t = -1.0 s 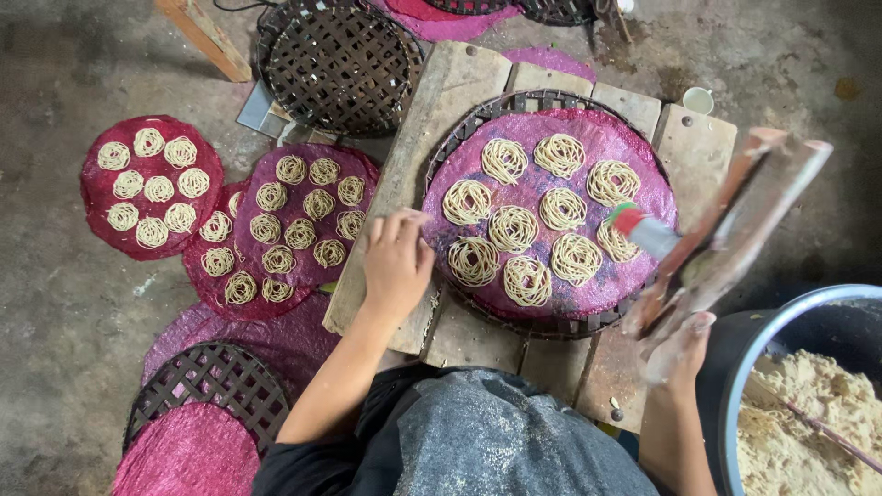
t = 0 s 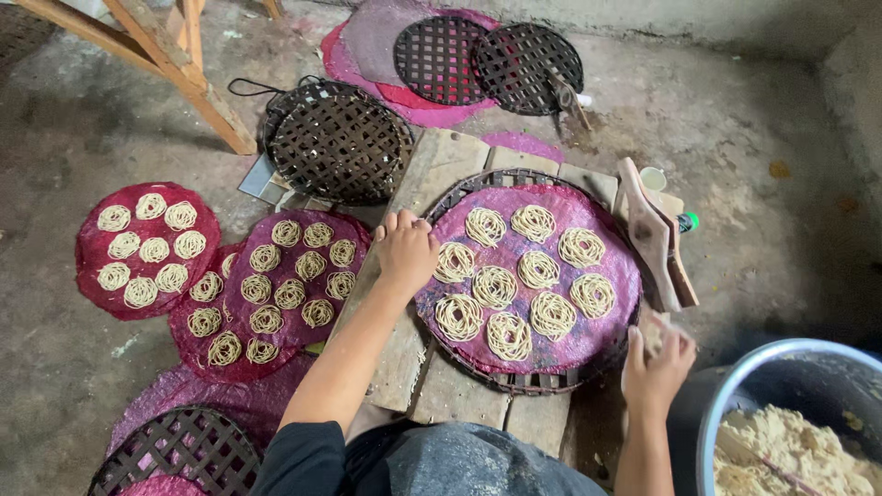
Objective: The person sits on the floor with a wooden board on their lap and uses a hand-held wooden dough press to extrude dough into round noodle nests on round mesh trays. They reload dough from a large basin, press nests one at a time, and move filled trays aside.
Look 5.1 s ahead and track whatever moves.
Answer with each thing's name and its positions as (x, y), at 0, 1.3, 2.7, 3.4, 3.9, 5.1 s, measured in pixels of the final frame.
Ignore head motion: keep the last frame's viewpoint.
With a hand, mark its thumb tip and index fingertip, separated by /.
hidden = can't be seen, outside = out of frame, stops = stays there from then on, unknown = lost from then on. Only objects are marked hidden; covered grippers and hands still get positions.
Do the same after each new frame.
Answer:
purple mesh sheet with noodle nests: (526, 278) (463, 228) outside (61, 376) stops
round dark woven tray: (528, 281) (489, 257) (25, 325) (440, 281) (513, 291) (508, 295)
empty purple mesh sheet: (227, 406) (227, 406) (227, 406) (227, 406) (227, 406) (258, 391)
left hand: (435, 236)/(426, 232) (289, 213)/(316, 192) (34, 386)/(36, 377) (350, 360)/(317, 300) (398, 317)/(363, 273) (230, 379)/(248, 366)
right hand: (633, 329)/(656, 316) (572, 329)/(587, 294) (352, 247)/(351, 227) (572, 312)/(578, 279) (613, 319)/(655, 295) (482, 321)/(478, 296)

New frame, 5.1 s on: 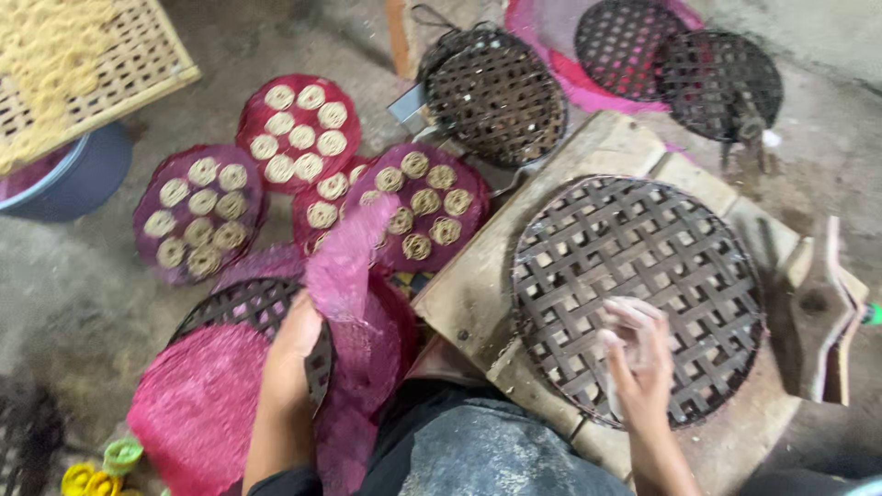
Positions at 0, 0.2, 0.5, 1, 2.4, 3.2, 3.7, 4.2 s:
round dark woven tray: (637, 300) (637, 300) (637, 300) (637, 300) (639, 317) (639, 316) (640, 321) (644, 328)
empty purple mesh sheet: (354, 303) (444, 200) (610, 281) (630, 314) (663, 289) (655, 322) (643, 315) (643, 324)
left hand: (337, 282)/(354, 277) (444, 277)/(452, 276) (644, 362)/(667, 310) (604, 343)/(618, 294) (532, 224)/(533, 215) (538, 265)/(547, 233) (534, 270)/(527, 236) (537, 264)/(542, 224)
right hand: (603, 334)/(609, 306) (618, 346)/(617, 279) (692, 359)/(752, 322) (728, 380)/(809, 366) (618, 380)/(609, 371) (628, 413)/(615, 382) (587, 411)/(606, 369) (802, 354)/(866, 355)

